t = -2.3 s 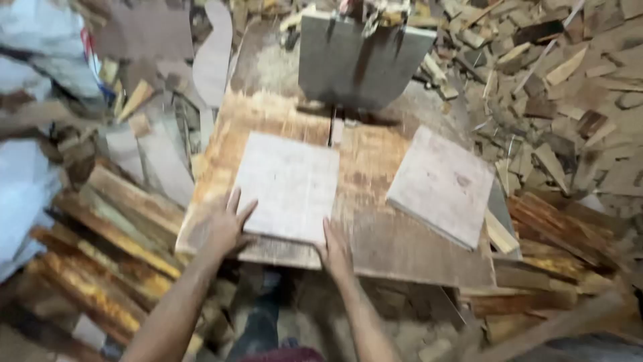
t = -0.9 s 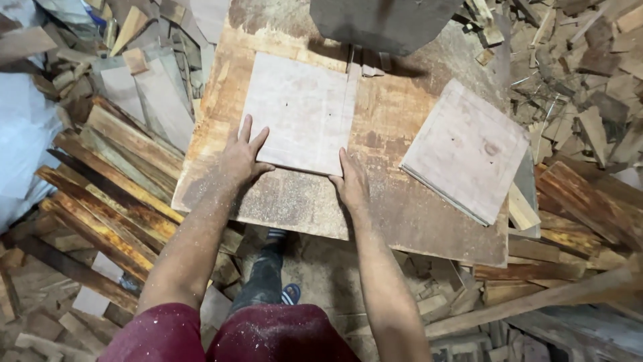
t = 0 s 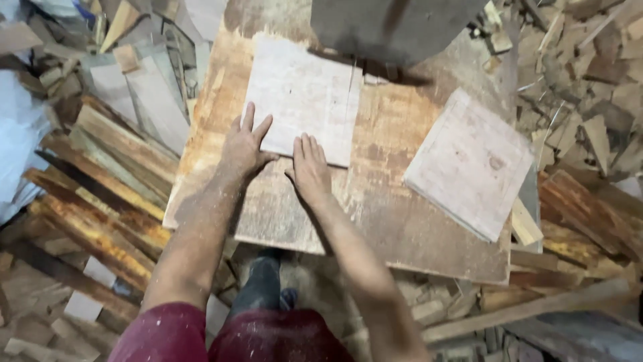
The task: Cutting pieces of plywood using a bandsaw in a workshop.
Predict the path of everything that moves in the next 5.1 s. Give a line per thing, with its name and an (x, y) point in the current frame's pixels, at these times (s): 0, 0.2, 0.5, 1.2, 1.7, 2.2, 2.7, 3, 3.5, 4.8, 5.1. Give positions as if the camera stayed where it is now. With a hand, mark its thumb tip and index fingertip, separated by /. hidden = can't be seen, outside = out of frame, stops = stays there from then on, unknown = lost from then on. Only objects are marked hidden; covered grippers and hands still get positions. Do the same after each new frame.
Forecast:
plain square plywood stack: (302, 103) (301, 101) (300, 96) (300, 74) (301, 48) (299, 172) (306, 186) (305, 163) (308, 150) (305, 121) (305, 110)
left hand: (278, 168)/(270, 124) (275, 164)/(268, 121) (278, 153)/(269, 109) (282, 126)/(273, 81) (287, 103)/(277, 57) (306, 270)/(299, 231) (268, 234)/(259, 194) (278, 211)/(272, 172) (283, 200)/(276, 160) (282, 171)/(274, 129) (281, 161)/(274, 119)
right hand: (285, 173)/(297, 142) (296, 155)/(301, 131) (292, 150)/(299, 121) (294, 125)/(302, 95) (304, 97)/(309, 72) (353, 211)/(355, 192) (339, 244)/(353, 216) (347, 218)/(357, 192) (350, 203)/(361, 180) (346, 174)/(357, 151) (345, 168)/(357, 143)

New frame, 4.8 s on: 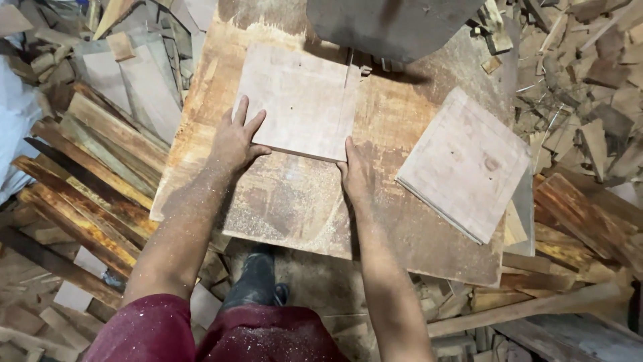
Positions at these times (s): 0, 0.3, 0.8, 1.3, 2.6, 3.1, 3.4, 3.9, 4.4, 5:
plain square plywood stack: (296, 104) (297, 92) (296, 79) (294, 60) (296, 155) (295, 300) (240, 341) outside hidden hidden
square plywood stack with dark knot: (464, 165) (464, 165) (464, 165) (464, 165) (464, 165) (464, 165) (464, 165) (464, 165) (464, 165) (452, 217)
left hand: (271, 156)/(263, 111) (270, 145)/(263, 101) (271, 133)/(265, 87) (273, 111)/(268, 64) (266, 211)/(260, 178) (265, 323)/(269, 310) (225, 346)/(224, 343) outside outside/(295, 352) (401, 253)/(394, 221)
right hand: (338, 160)/(350, 137) (337, 154)/(350, 128) (339, 141)/(351, 115) (341, 121)/(354, 93) (346, 211)/(356, 191) unknown

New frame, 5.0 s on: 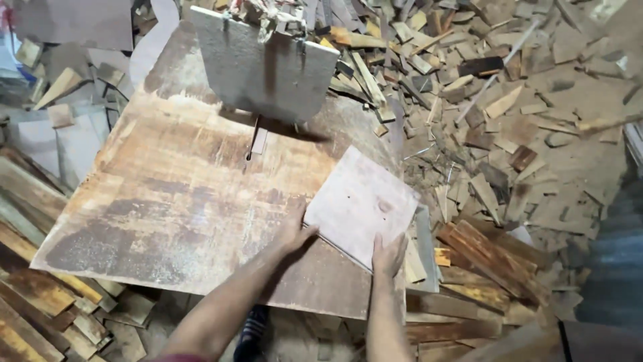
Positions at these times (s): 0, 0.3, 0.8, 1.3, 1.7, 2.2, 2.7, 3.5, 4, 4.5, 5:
square plywood stack with dark knot: (362, 207) (325, 235) (186, 266) (168, 212) (180, 208) (188, 192) (189, 186) (195, 175) (197, 156) (199, 141) (202, 128)
left hand: (316, 231)/(309, 206) (278, 273)/(267, 242) (118, 288)/(122, 254) (150, 286)/(129, 243) (146, 266)/(141, 217) (153, 252)/(149, 204) (157, 242)/(152, 196) (162, 232)/(156, 188) (167, 214)/(160, 171) (171, 198)/(165, 155) (176, 183)/(167, 141)
right hand: (377, 236)/(402, 234) (346, 270)/(369, 261) (215, 338)/(239, 308) (241, 258)/(256, 229) (240, 263)/(245, 239) (245, 255)/(250, 230) (246, 246)/(252, 221) (248, 238)/(254, 214) (250, 221)/(255, 198) (250, 204)/(257, 181) (253, 187)/(259, 165)

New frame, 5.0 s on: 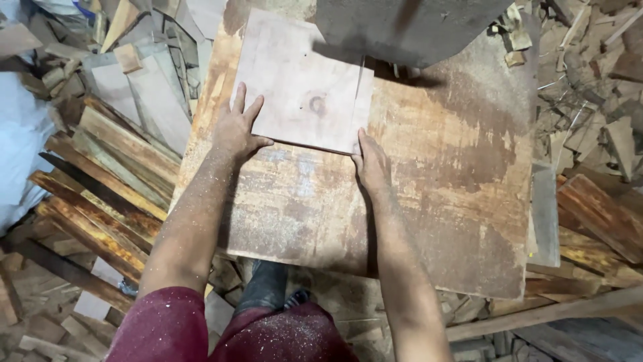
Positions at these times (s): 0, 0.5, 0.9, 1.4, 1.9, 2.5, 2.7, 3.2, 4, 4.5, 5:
square plywood stack with dark knot: (302, 82) (305, 67) (310, 58) (312, 51) (314, 45) (302, 69) (277, 103) (293, 197) (305, 176) (305, 174) (307, 168)
left hand: (272, 147)/(260, 97) (276, 130)/(264, 79) (280, 120)/(268, 68) (284, 111)/(274, 59) (289, 104)/(276, 50) (279, 141)/(267, 95) (272, 191)/(259, 155) (244, 242)/(221, 206) (268, 238)/(258, 193) (268, 236)/(258, 188) (269, 230)/(260, 181)
right hand: (354, 153)/(363, 127) (357, 139)/(365, 113) (359, 130)/(368, 103) (364, 119)/(372, 93) (368, 114)/(376, 85) (408, 122)/(425, 105) (367, 193)/(382, 170) (309, 284)/(335, 248) (354, 242)/(362, 217) (353, 237)/(363, 211) (353, 231)/(363, 205)

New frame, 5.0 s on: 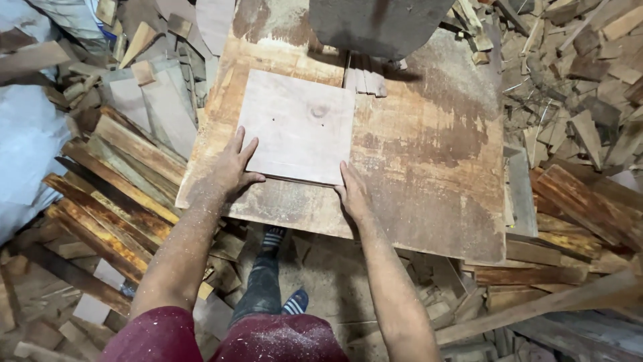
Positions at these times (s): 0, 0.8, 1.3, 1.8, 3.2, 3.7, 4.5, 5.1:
square plywood stack with dark knot: (295, 128) (298, 107) (295, 91) (293, 78) (293, 47) (290, 35) (283, 111) (290, 174)
left hand: (264, 182)/(256, 139) (266, 159)/(259, 116) (265, 144)/(258, 101) (267, 129)/(260, 86) (273, 96)/(265, 52) (277, 80)/(266, 44) (253, 69)/(245, 50) (259, 223)/(257, 179)
right hand: (336, 186)/(344, 161) (336, 166)/(345, 142) (334, 152)/(345, 128) (335, 139)/(345, 114) (345, 107)/(351, 80) (370, 119)/(383, 96) (319, 258)/(345, 225) (329, 231)/(340, 208)

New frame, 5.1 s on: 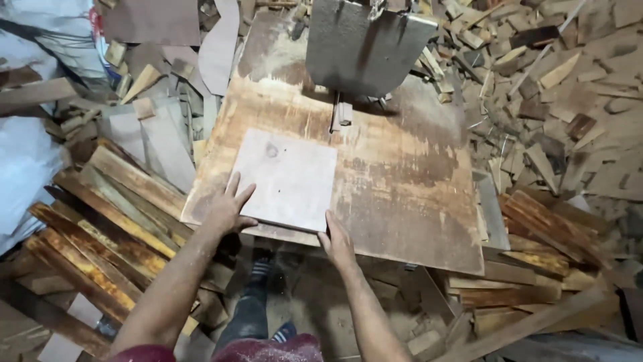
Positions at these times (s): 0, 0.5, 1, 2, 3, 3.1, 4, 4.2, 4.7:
square plywood stack with dark knot: (284, 180) (291, 150) (292, 143) (295, 124) (295, 104) (296, 102) (297, 87) (298, 85) (291, 71)
left hand: (255, 225)/(254, 185) (265, 194)/(263, 155) (267, 187)/(265, 149) (271, 164)/(269, 127) (276, 145)/(271, 109) (275, 143)/(270, 107) (281, 126)/(276, 90) (282, 123)/(277, 87) (282, 114)/(277, 79)
right hand: (319, 233)/(329, 210) (325, 200)/(332, 180) (327, 192)/(334, 172) (327, 172)/(334, 153) (329, 149)/(335, 130) (328, 145)/(335, 127) (332, 128)/(339, 112) (334, 126)/(340, 109) (348, 130)/(356, 113)

